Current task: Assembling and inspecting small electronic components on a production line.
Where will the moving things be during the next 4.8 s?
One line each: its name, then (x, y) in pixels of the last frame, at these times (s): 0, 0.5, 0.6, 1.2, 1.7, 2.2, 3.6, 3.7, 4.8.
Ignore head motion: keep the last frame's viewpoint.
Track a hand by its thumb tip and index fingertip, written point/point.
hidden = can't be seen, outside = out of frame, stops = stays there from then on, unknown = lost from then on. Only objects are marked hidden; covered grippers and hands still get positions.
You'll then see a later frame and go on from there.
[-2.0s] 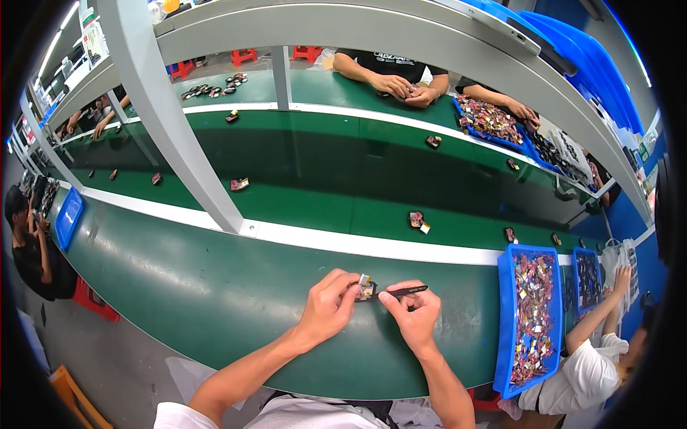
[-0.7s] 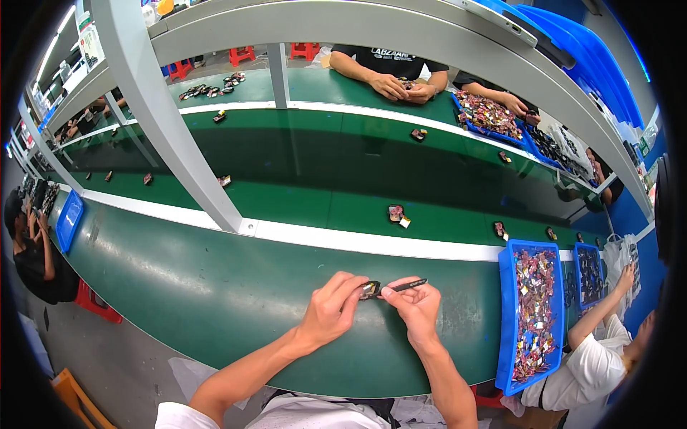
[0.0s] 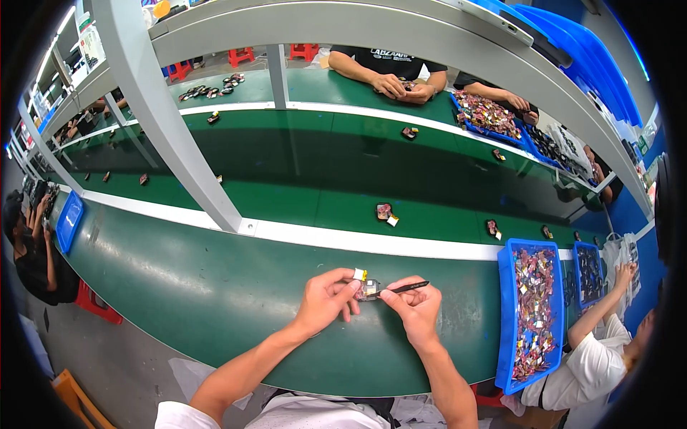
black tweezers: (406, 287) (400, 298) (400, 298) (401, 297) (399, 298) (394, 303) (392, 291) stops
small black module with battery: (368, 289) (365, 288) (365, 288) (364, 289) (362, 288) (362, 288) (286, 192) (287, 193) (223, 185)
small black module with battery: (384, 212) (384, 212) (384, 212) (384, 212) (384, 212) (384, 212) (384, 212) (384, 212) (345, 262)
left hand: (356, 285)/(362, 278) (356, 285)/(363, 279) (357, 286)/(364, 280) (357, 285)/(364, 278) (356, 285)/(362, 278) (354, 284)/(361, 278) (285, 190)/(282, 188) (284, 188)/(281, 187) (328, 228)/(326, 227)
right hand: (385, 292)/(391, 286) (381, 297)/(387, 293) (380, 298)/(386, 294) (380, 299)/(386, 295) (379, 298)/(385, 293) (376, 304)/(382, 299) (381, 290)/(389, 287) stops

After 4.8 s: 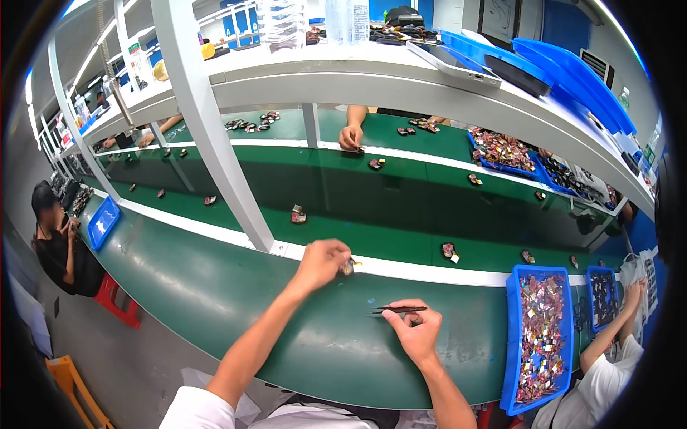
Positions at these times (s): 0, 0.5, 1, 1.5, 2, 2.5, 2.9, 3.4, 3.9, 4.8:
black tweezers: (400, 310) (408, 308) (408, 308) (408, 308) (411, 306) (406, 316) (403, 317) (404, 316) (402, 317) (391, 325)
small black module with battery: (349, 265) (356, 294) (355, 294) (357, 296) (360, 294) (364, 293) (364, 293) (364, 292) (364, 293) (360, 305)
left hand: (347, 254)/(346, 253) (369, 300)/(367, 301) (371, 302)/(369, 300) (374, 306)/(372, 301) (372, 306)/(376, 296) (368, 301)/(378, 296) (368, 301)/(378, 296) (370, 304)/(377, 296) (368, 303)/(375, 295) (374, 305)/(379, 299)
right hand: (387, 310)/(393, 307) (393, 310)/(399, 307) (393, 310)/(398, 307) (393, 310)/(398, 307) (396, 310)/(400, 306) (389, 316)/(395, 314) (388, 314)/(393, 312) (388, 316)/(394, 314) (385, 316)/(392, 311) (379, 320)/(380, 321)

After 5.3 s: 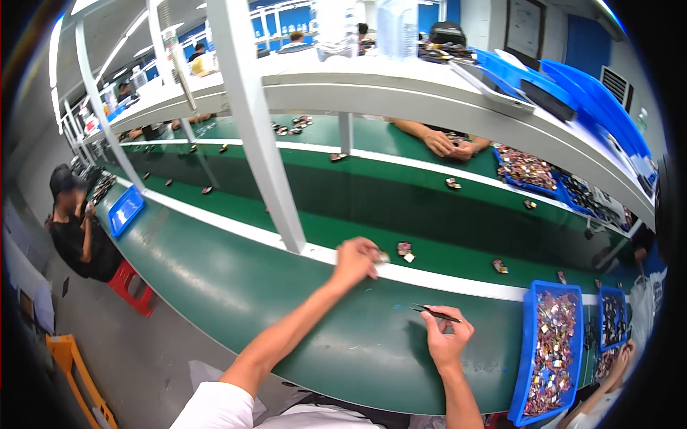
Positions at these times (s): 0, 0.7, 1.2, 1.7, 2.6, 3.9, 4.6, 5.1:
black tweezers: (436, 313) (426, 320) (425, 320) (432, 316) (435, 317) (446, 320) (443, 329) (441, 330)
small black module with battery: (380, 257) (286, 214) stops
small black module with battery: (405, 250) (397, 250) (394, 256) (402, 307) (408, 312) (416, 314) stops
left hand: (375, 250)/(376, 248) (395, 242)/(394, 236) (390, 251)/(384, 246) (392, 301)/(394, 297) (401, 311)/(401, 304) (405, 309)/(412, 306) stops
right hand: (425, 312)/(433, 310) (415, 318)/(423, 315) (412, 320)/(420, 317) (419, 318)/(425, 313) (419, 318)/(425, 316) (427, 321)/(433, 318) (424, 325)/(430, 324) (423, 324)/(430, 323)

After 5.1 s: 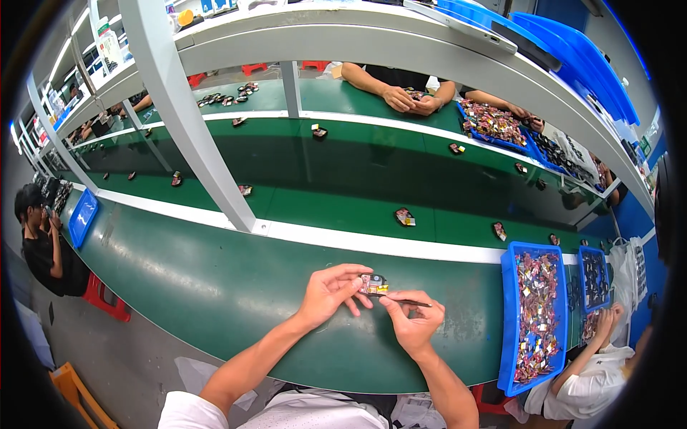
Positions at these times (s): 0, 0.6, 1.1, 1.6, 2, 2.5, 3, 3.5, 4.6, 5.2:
black tweezers: (406, 301) (405, 300) (401, 305) (394, 309) (394, 309) (393, 303) (405, 291) (395, 296) stops
small black module with battery: (374, 285) (382, 288) (387, 291) (349, 308) (309, 338) (303, 348) (316, 288) (256, 195) stops
small black module with battery: (405, 217) (405, 217) (405, 217) (405, 217) (405, 217) (405, 217) (405, 217) (405, 217) (373, 292) (374, 288)
left hand: (360, 280)/(370, 270) (361, 281)/(369, 270) (364, 283)/(371, 274) (366, 285)/(371, 277) (372, 283)/(373, 277) (373, 278)/(373, 277) (348, 245)/(350, 246) (334, 198)/(331, 192) (356, 276)/(357, 275) (361, 282)/(359, 278)

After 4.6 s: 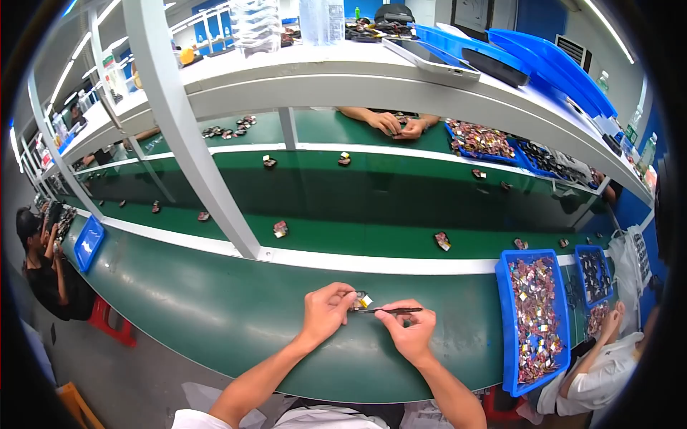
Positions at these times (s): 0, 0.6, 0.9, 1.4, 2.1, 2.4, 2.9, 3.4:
small black module with battery: (360, 301) (365, 304) (365, 304) (369, 306) (368, 308) (368, 312) stops
left hand: (353, 295)/(353, 293) (357, 300)/(356, 297) (358, 301)/(356, 297) (361, 304)/(358, 299) (360, 301)/(363, 299) (360, 300)/(367, 303) stops

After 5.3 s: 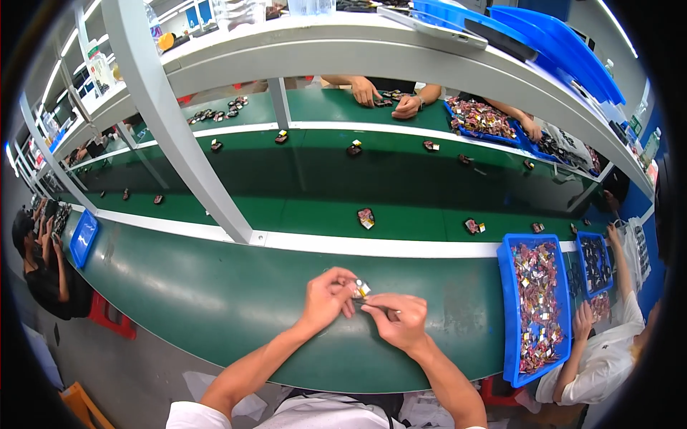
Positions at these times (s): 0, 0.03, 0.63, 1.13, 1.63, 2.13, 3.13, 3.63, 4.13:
black tweezers: (382, 308) (384, 304) (387, 296) (384, 296) (397, 286) (394, 291) (402, 287) stops
small black module with battery: (360, 290) (353, 282) (289, 210) stops
small black module with battery: (366, 218) (366, 218) (366, 218) (346, 233) (358, 291) (360, 293) (364, 291) stops
left hand: (350, 283)/(352, 277) (347, 278)/(349, 273) (349, 204)/(346, 198) (339, 218)/(333, 216) (354, 280)/(355, 274) (361, 286)/(360, 281) (361, 285)/(364, 279) stops
right hand: (369, 303)/(373, 302) (370, 301)/(375, 299) (375, 295)/(382, 292) (372, 296)/(379, 293) (384, 289)/(389, 284) stops

